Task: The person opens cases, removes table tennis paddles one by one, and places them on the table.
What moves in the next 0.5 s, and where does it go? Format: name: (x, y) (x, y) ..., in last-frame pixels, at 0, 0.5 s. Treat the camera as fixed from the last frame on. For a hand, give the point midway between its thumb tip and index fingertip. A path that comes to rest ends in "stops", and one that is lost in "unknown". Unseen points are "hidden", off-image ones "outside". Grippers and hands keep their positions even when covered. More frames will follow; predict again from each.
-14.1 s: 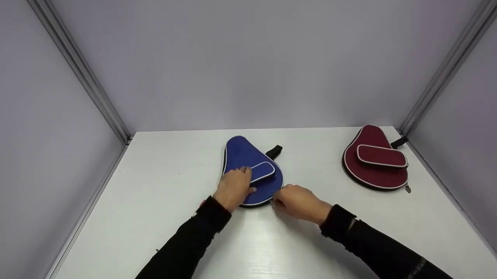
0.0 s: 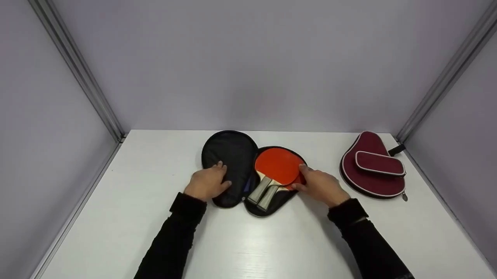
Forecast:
left hand: (230, 174) (255, 177)

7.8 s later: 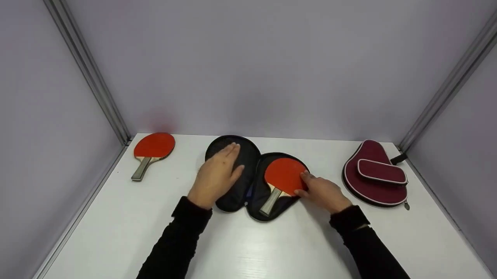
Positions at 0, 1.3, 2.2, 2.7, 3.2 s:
blue paddle case with black lining: (254, 179) (254, 179) (254, 180) (254, 181) (264, 184)
red table tennis paddle: (283, 181) (283, 180) (276, 171) (275, 166) (260, 150)
left hand: (242, 155) (270, 204) (254, 177) (256, 163) (242, 151)

